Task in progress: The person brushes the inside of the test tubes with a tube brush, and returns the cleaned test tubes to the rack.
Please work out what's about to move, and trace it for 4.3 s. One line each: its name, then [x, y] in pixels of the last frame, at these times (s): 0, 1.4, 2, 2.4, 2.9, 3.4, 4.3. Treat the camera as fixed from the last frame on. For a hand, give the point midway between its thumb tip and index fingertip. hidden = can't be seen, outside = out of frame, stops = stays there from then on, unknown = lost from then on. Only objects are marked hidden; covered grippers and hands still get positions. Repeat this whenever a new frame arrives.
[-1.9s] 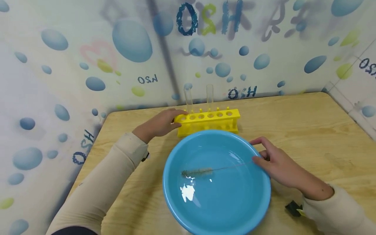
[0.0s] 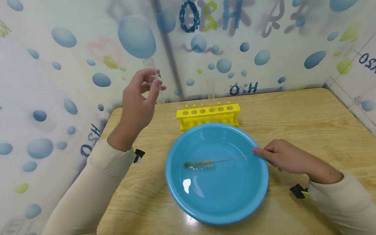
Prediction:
wire test tube brush: [221, 161] [223, 145] [227, 140] [233, 137] [238, 131] [243, 126] [239, 122]
clear glass test tube: [154, 82] [172, 143] stops
left hand: [156, 76] [186, 137] [186, 136] [186, 136] [186, 138] [188, 141] [188, 141]
right hand: [257, 159] [262, 136] [267, 134] [278, 127] [291, 122] [305, 119] [297, 120]

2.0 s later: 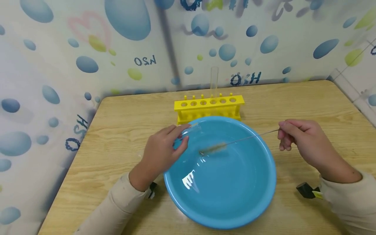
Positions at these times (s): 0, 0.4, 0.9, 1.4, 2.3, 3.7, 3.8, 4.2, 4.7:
wire test tube brush: [240, 141] [248, 138] [256, 132] [263, 125] [259, 121] [246, 126] [244, 127] [243, 127] [244, 122]
right hand: [277, 131] [290, 124] [307, 119] [324, 117] [315, 117] [288, 125] [287, 126] [289, 123] [292, 114]

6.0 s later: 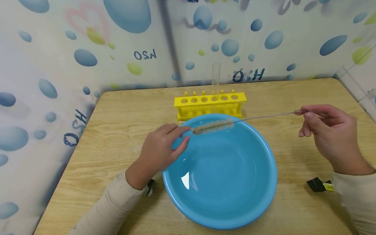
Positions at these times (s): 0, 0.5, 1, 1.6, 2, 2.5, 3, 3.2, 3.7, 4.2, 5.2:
wire test tube brush: [247, 119] [244, 123] [243, 128] [242, 131] [242, 133] [238, 130] [235, 135] [234, 132] [235, 133] [231, 134] [231, 131]
left hand: [187, 135] [187, 136] [188, 137] [188, 138] [190, 140] [190, 139] [191, 141] [190, 140] [190, 141] [190, 140] [196, 137]
right hand: [301, 112] [296, 118] [291, 121] [287, 128] [289, 129] [289, 123] [282, 130] [284, 127] [286, 129] [281, 130] [286, 128]

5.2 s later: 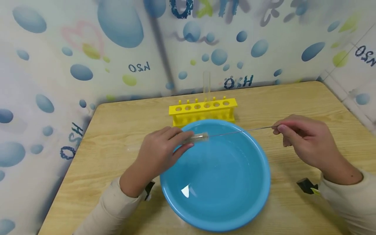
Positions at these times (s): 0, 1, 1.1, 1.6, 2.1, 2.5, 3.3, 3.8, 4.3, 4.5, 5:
wire test tube brush: [223, 134] [216, 139] [215, 139] [213, 143] [209, 145] [205, 148] [199, 154] [198, 156] [200, 161] stops
clear glass test tube: [166, 142] [168, 144] [169, 145] [169, 146] [171, 148] [173, 151] [177, 155] [180, 156] [183, 161] stops
left hand: [190, 142] [193, 145] [193, 145] [196, 145] [198, 148] [201, 151] [205, 156] [207, 158] [208, 165] stops
right hand: [273, 129] [265, 137] [265, 137] [263, 138] [259, 144] [256, 147] [248, 157] [243, 158] [241, 158] [240, 160] [246, 167]

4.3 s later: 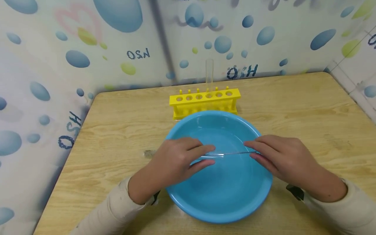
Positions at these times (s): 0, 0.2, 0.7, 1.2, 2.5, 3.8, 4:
wire test tube brush: [201, 155] [202, 157] [202, 157] [201, 156] [205, 156] [207, 151] [208, 148]
clear glass test tube: [184, 154] [185, 156] [185, 155] [184, 153] [186, 154] [186, 148] [187, 147]
left hand: [210, 158] [211, 161] [211, 161] [210, 157] [207, 158] [198, 154] [198, 152]
right hand: [245, 152] [244, 154] [249, 161] [251, 165] [259, 164] [261, 157] [264, 154]

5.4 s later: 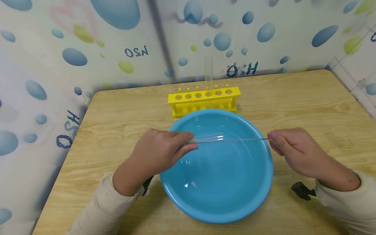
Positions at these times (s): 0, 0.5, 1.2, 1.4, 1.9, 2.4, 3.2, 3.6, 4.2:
wire test tube brush: [214, 141] [219, 137] [222, 136] [224, 133] [228, 134] [227, 129] [231, 133] [230, 130] [232, 134]
clear glass test tube: [184, 141] [185, 138] [182, 139] [182, 136] [178, 138] [178, 133] [176, 138] [175, 134] [174, 140]
left hand: [191, 146] [191, 142] [190, 142] [189, 140] [185, 143] [183, 135] [184, 140] [178, 137] [177, 144]
right hand: [272, 145] [275, 142] [279, 140] [280, 137] [284, 137] [282, 133] [288, 134] stops

